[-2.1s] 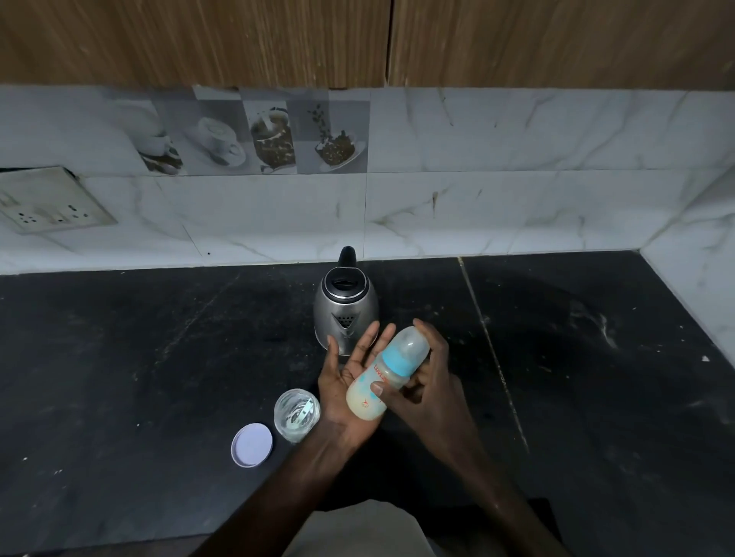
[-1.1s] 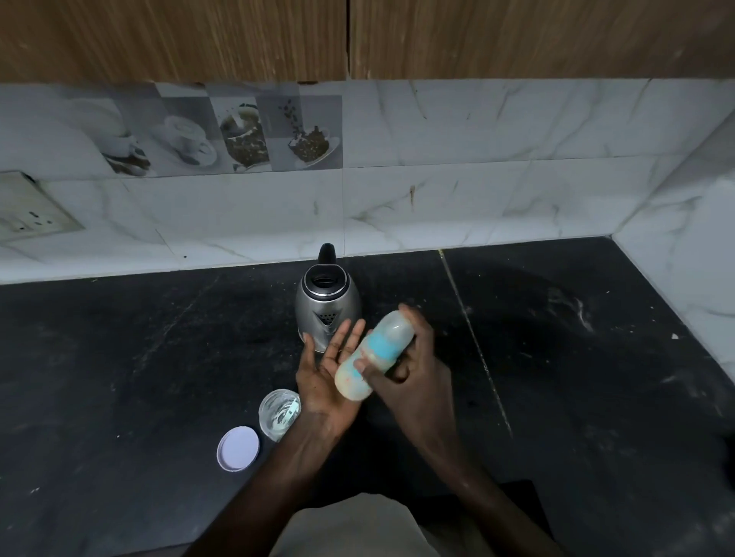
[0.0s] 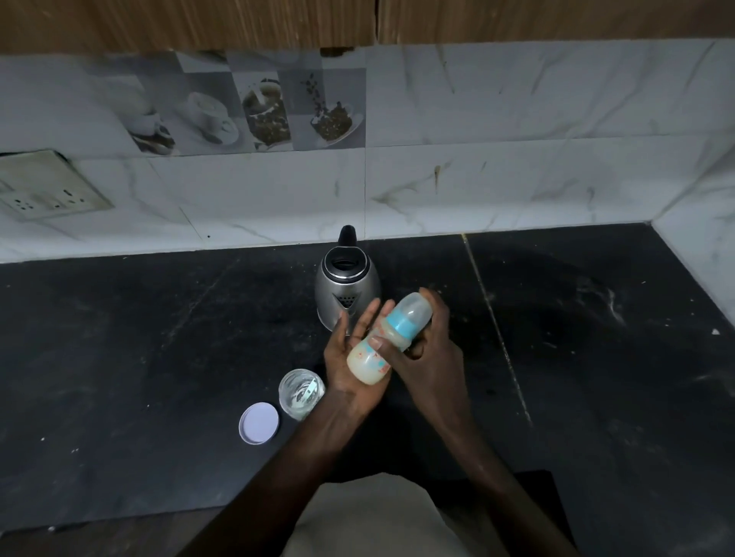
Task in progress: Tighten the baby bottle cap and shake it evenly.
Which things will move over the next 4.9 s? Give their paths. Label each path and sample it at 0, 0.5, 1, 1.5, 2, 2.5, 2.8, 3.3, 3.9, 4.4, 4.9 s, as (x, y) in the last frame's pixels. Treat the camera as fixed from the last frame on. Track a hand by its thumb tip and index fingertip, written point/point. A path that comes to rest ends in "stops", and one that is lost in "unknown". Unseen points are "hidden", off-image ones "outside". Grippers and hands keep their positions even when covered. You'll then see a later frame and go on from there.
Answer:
baby bottle with blue collar: (389, 338) (407, 316) (390, 338) (387, 342) (428, 297) (388, 342) (392, 346) (416, 319) (390, 348) (428, 313) (412, 333)
right hand: (371, 345)/(416, 289) (398, 329)/(441, 259) (375, 351)/(418, 291) (381, 362)/(404, 286) (401, 311)/(461, 255) (371, 357)/(410, 289) (383, 368)/(406, 290) (400, 335)/(448, 277) (370, 363)/(428, 292) (401, 328)/(474, 271) (388, 347)/(451, 277)

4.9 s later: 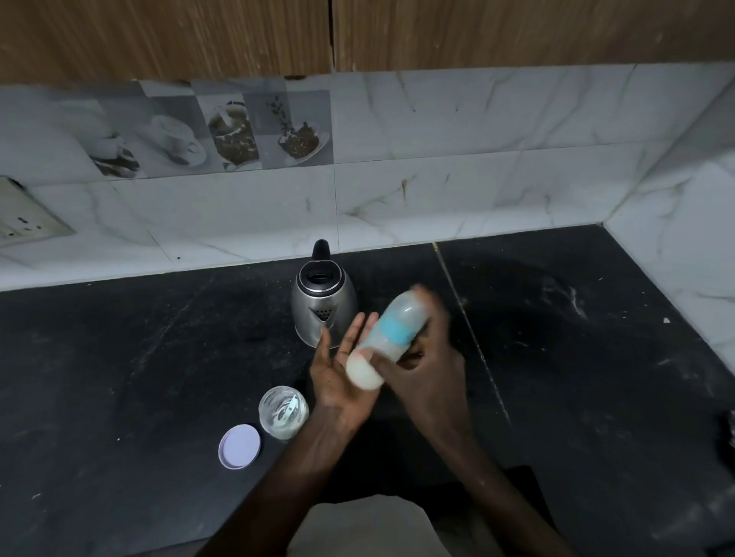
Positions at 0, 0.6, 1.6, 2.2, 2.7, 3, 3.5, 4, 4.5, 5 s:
baby bottle with blue collar: (387, 340) (350, 355) (433, 303) (417, 295) (404, 304) (376, 351) (379, 344) (429, 301) (389, 359) (400, 340)
left hand: (335, 326)/(370, 323) (313, 323)/(349, 319) (313, 329)/(349, 322) (310, 318)/(344, 313) (311, 328)/(344, 320) (326, 333)/(355, 325) (333, 325)/(363, 314) (316, 340)/(349, 332) (332, 345)/(362, 338) (336, 349)/(366, 342)
right hand: (365, 355)/(421, 283) (346, 365)/(382, 301) (406, 312)/(473, 280) (389, 303)/(449, 271) (388, 312)/(431, 268) (371, 359)/(397, 299) (370, 365)/(395, 291) (409, 320)/(467, 269) (372, 381)/(409, 312) (390, 350)/(427, 282)

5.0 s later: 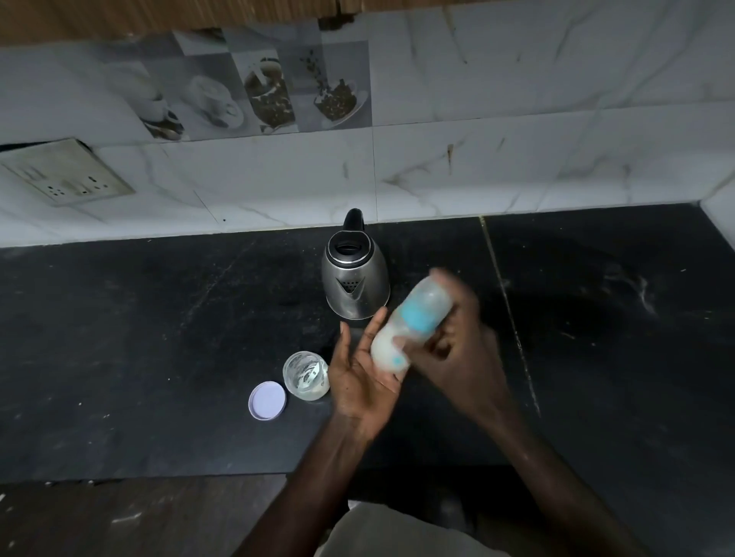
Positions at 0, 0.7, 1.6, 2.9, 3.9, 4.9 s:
baby bottle with blue collar: (412, 324) (460, 286) (403, 325) (458, 283) (468, 288) (407, 348)
left hand: (353, 324)/(387, 319) (340, 304)/(375, 297) (338, 319)/(374, 313) (320, 332)/(358, 320) (333, 324)/(373, 315) (352, 330)/(392, 325)
right hand: (401, 333)/(449, 263) (436, 286)/(509, 252) (388, 335)/(441, 270) (425, 310)/(500, 252) (422, 311)/(504, 258) (399, 354)/(442, 286)

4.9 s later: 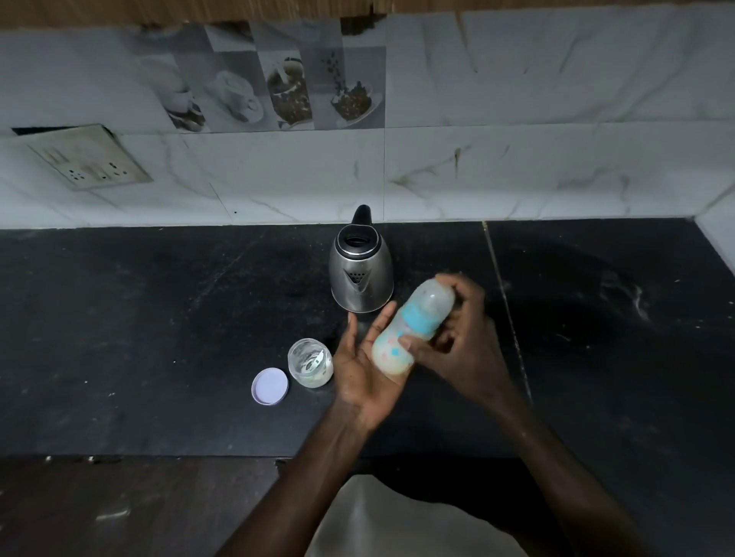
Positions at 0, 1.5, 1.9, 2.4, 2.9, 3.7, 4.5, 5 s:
baby bottle with blue collar: (413, 326) (473, 288) (422, 333) (422, 340) (411, 344) (499, 277) (458, 316) (413, 351)
left hand: (360, 313)/(397, 312) (347, 317)/(381, 318) (347, 319)/(384, 320) (358, 317)/(398, 316) (345, 320)/(381, 318) (353, 308)/(389, 305) (350, 317)/(387, 314) (355, 312)/(394, 311)
right hand: (406, 332)/(449, 269) (464, 284)/(522, 246) (411, 325)/(467, 278) (406, 336)/(449, 276) (399, 331)/(452, 281) (466, 280)/(545, 241) (428, 314)/(493, 274) (395, 358)/(434, 287)

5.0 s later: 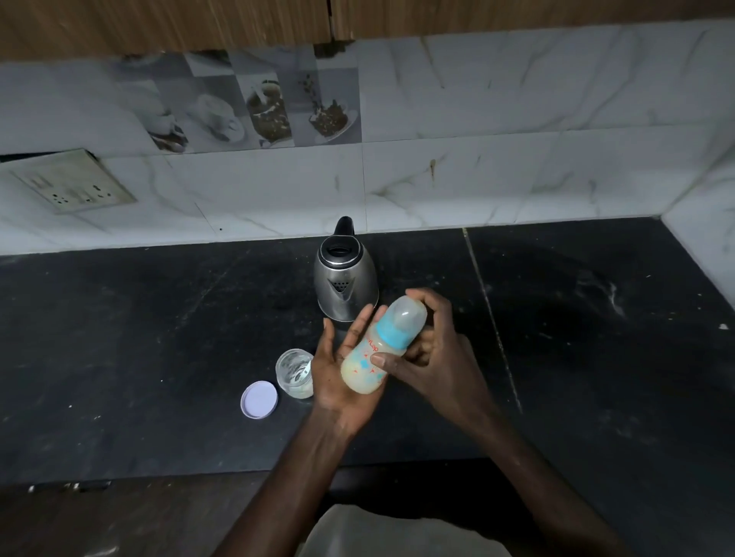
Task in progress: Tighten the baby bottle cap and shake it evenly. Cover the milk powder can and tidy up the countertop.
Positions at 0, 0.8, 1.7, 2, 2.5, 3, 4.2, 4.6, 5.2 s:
baby bottle with blue collar: (384, 345) (389, 336) (363, 368) (359, 368) stops
round lavender jar lid: (258, 400) (258, 400) (258, 400) (258, 387) (240, 370) (294, 342) (296, 367) stops
left hand: (337, 317)/(376, 315) (326, 323)/(365, 320) (254, 391)/(246, 370) (288, 407)/(270, 371) (261, 377)/(240, 369) (313, 360)/(283, 348) (322, 380)/(268, 346) (319, 377)/(274, 349) (323, 379)/(276, 348)
right hand: (375, 358)/(409, 288) (387, 341)/(437, 288) (358, 377)/(375, 348) (353, 384)/(372, 352) (400, 367)/(405, 335) (294, 356)/(290, 325) (308, 379)/(288, 352) (295, 380)/(290, 342) (294, 362)/(305, 346)

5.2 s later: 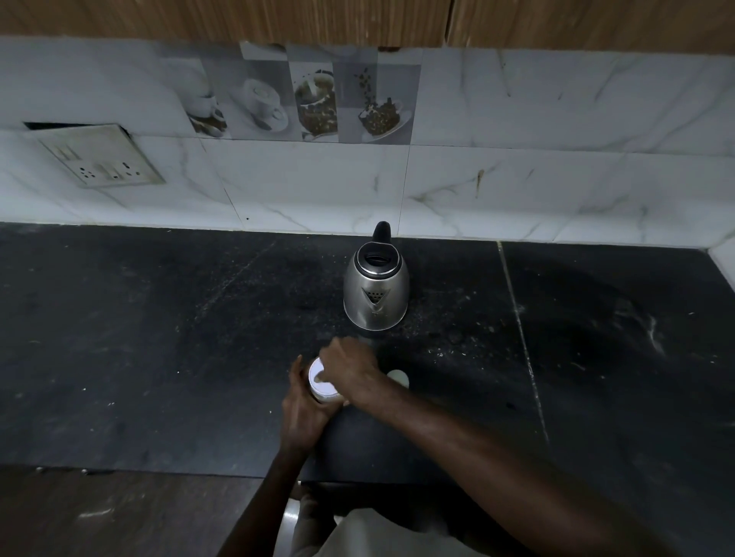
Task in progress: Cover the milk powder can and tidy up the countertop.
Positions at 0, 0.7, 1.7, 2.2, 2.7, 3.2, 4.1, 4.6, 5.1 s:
baby bottle with blue collar: (396, 382) (396, 382) (396, 382) (396, 382) (395, 393) (393, 389) (397, 360) (397, 336) (395, 335)
clear milk powder jar: (325, 389) (323, 391) (324, 389) (335, 391) (338, 391) (346, 371) (353, 343) stops
round lavender jar lid: (324, 378) (323, 380) (323, 376) (333, 380) (336, 380) (344, 360) (352, 332) stops
left hand: (352, 395)/(302, 355) (356, 400)/(306, 357) (347, 394)/(314, 358) (356, 413)/(313, 367) (353, 420)/(321, 376) (360, 398)/(332, 355) (365, 364)/(338, 330) stops
right hand: (321, 373)/(332, 356) (334, 390)/(311, 357) (332, 383)/(333, 361) (420, 379)/(413, 347) (400, 411)/(412, 378) (382, 401)/(402, 358) (391, 368)/(405, 347) (396, 349)/(405, 327) (387, 349)/(403, 326)

